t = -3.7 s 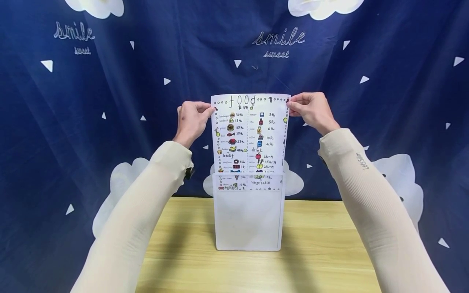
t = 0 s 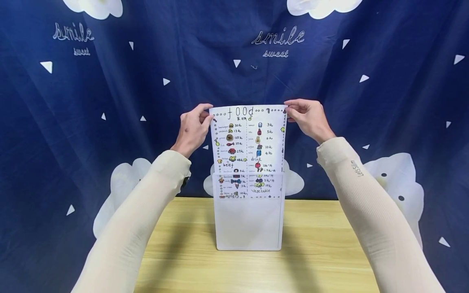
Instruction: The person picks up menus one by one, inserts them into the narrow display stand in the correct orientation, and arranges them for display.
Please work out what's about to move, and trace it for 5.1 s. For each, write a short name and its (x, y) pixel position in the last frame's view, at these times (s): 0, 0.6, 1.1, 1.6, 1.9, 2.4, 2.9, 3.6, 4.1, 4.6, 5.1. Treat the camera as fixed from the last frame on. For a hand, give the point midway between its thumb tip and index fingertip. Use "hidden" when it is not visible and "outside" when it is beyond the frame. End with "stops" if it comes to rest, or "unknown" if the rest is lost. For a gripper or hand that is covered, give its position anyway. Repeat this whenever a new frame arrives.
hand-drawn paper food menu: (248, 155) (248, 157) (249, 158) (249, 160) (249, 160) (249, 161) (249, 161) (250, 163) (249, 165) stops
left hand: (211, 110) (212, 112) (212, 113) (212, 114) (212, 114) (213, 116) (213, 117) (213, 119) (213, 121) stops
right hand: (284, 107) (284, 109) (284, 110) (284, 112) (284, 112) (284, 113) (284, 114) (284, 116) (284, 117) stops

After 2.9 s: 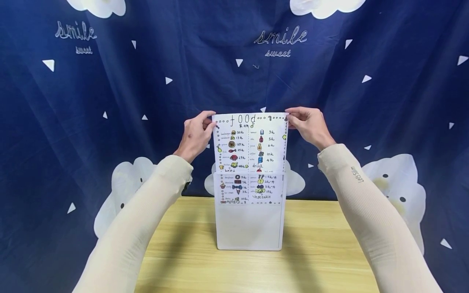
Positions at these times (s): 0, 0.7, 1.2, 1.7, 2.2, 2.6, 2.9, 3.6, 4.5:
hand-drawn paper food menu: (250, 162) (250, 164) (250, 166) (250, 167) (250, 168) (250, 169) stops
left hand: (214, 117) (214, 119) (214, 121) (214, 123) (214, 123) (214, 125) (215, 125) (216, 127) (216, 129)

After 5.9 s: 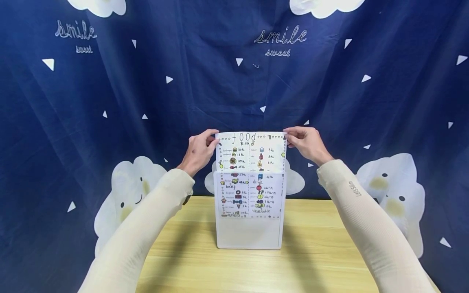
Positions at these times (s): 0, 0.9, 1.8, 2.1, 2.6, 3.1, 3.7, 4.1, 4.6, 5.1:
hand-drawn paper food menu: (251, 177) (252, 181) (251, 183) (251, 186) (251, 186) (250, 190) (250, 192) (250, 193) (250, 195) (250, 197)
left hand: (217, 135) (218, 139) (218, 141) (217, 143) (218, 146) (218, 149) (218, 151) (218, 152) (217, 155) (218, 157)
right hand: (284, 134) (284, 138) (284, 141) (283, 143) (283, 145) (283, 149) (283, 152) (282, 153) (282, 155) (282, 157)

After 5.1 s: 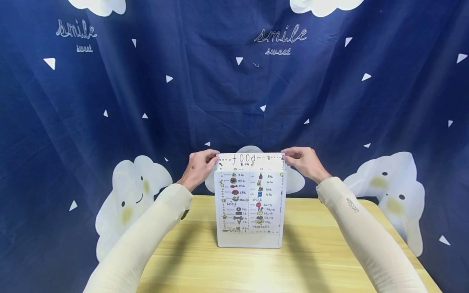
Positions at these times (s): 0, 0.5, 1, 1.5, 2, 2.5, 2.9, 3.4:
hand-drawn paper food menu: (250, 196) (250, 199) (250, 200) (250, 202) (251, 204) (250, 207) stops
left hand: (218, 156) (218, 158) (219, 160) (219, 162) (219, 165) (218, 167) stops
right hand: (282, 156) (282, 159) (282, 162) (282, 164) (282, 166) (281, 169) stops

